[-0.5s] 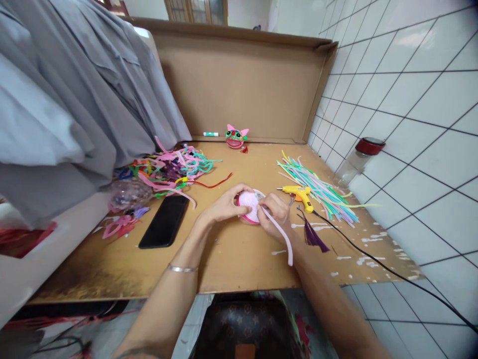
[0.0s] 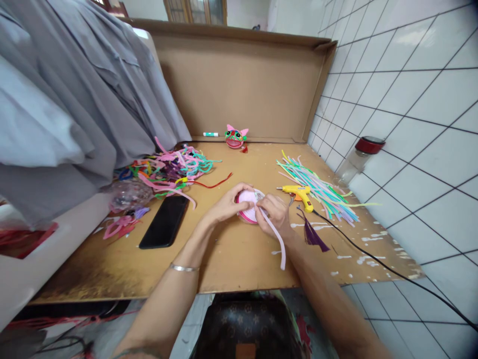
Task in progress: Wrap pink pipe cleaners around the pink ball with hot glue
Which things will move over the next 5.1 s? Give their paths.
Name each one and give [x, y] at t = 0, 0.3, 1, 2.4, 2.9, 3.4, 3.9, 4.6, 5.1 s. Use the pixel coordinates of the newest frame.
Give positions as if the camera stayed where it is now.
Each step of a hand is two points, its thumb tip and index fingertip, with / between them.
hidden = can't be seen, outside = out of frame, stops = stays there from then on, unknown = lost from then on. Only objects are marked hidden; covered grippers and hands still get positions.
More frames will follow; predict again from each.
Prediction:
light pink pipe cleaner: [277, 233] [276, 235] [276, 236] [266, 246] [268, 245] stops
left hand: [252, 206]/[253, 193] [252, 194]/[254, 194] [253, 197]/[253, 192] [253, 200]/[255, 194] [253, 199]/[256, 192] [254, 199]/[255, 194] stops
right hand: [257, 206]/[255, 210] [256, 207]/[255, 211] [257, 208]/[254, 211] [269, 197]/[262, 188] [261, 198]/[254, 192] [260, 198]/[254, 192] [259, 200]/[252, 194] [267, 194]/[267, 199] unknown

